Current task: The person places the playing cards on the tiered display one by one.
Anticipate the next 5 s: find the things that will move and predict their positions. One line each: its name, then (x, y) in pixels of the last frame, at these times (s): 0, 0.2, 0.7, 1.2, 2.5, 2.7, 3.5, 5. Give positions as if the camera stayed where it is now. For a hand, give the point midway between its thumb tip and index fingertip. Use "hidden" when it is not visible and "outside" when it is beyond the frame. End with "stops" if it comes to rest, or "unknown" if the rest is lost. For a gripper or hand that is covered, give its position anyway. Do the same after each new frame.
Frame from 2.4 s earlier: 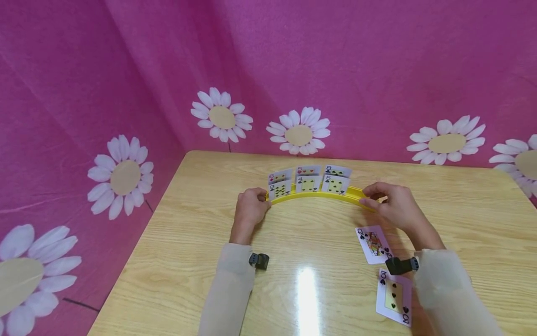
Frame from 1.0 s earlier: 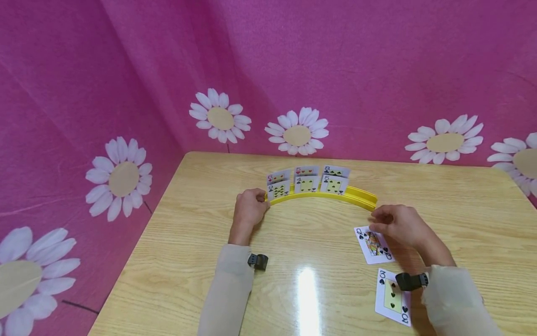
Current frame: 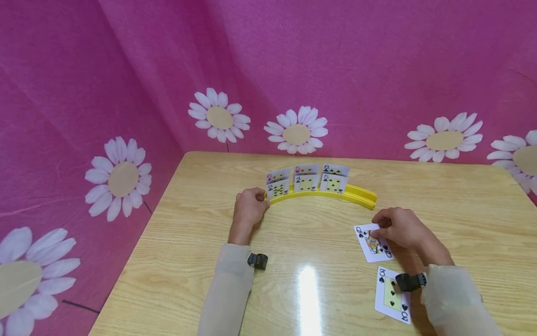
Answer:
queen of spades playing card: (373, 243) (374, 243) (373, 243) (373, 243) (369, 215) (370, 210) (370, 190) (366, 181)
right hand: (369, 226) (370, 228) (370, 228) (370, 227) (375, 204) (377, 200) (379, 183) (374, 177)

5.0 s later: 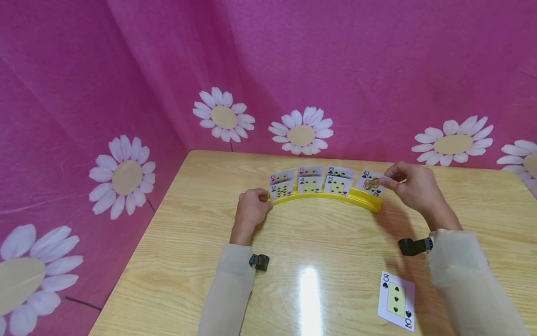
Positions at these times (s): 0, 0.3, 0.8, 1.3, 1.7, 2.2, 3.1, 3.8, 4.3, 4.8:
right hand: (380, 180) (379, 181) (377, 182) (383, 185) (389, 195) (395, 208) (394, 236) (397, 251) (399, 262) (402, 273)

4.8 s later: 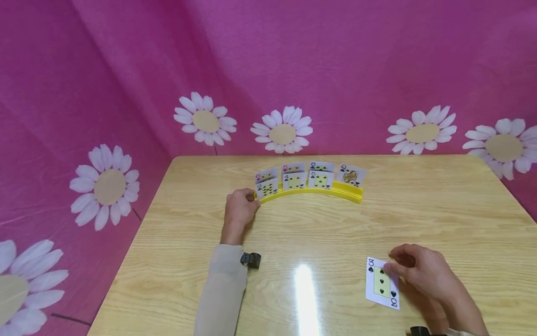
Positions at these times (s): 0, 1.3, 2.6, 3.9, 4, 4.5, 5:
three of spades playing card: (382, 283) (382, 280) (375, 253) (366, 219) (365, 216) (359, 202) (353, 192)
right hand: (384, 257) (386, 262) (381, 238) (375, 212) (374, 209) (367, 197) (362, 188)

